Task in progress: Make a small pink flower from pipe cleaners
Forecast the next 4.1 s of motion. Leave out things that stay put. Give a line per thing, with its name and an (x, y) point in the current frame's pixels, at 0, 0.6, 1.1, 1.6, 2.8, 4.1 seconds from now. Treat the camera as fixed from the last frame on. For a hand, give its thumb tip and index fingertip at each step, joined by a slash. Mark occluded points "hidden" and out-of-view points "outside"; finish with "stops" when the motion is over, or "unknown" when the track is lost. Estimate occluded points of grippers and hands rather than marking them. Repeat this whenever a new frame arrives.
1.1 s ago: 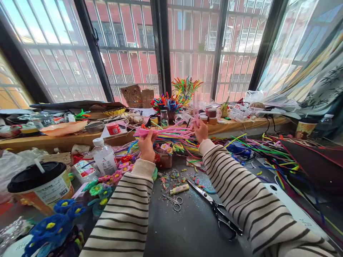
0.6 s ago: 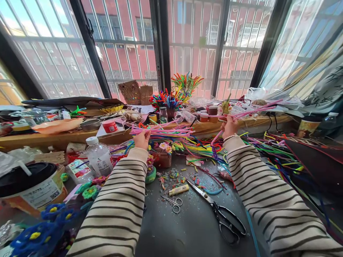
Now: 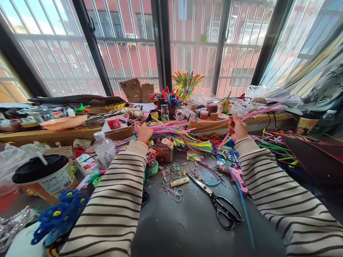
pink pipe cleaner: (248, 116) (177, 145) (173, 188) (162, 170) (185, 190) (183, 193)
left hand: (154, 131)/(149, 125) (181, 159)/(182, 155) (154, 198)/(159, 192) (140, 191)/(142, 182) (167, 181)/(168, 178) (166, 181)/(167, 178)
right hand: (234, 116)/(231, 118) (184, 161)/(187, 166) (205, 173)/(203, 170) (197, 166)/(194, 164) (178, 184)/(178, 188) (176, 184)/(175, 189)

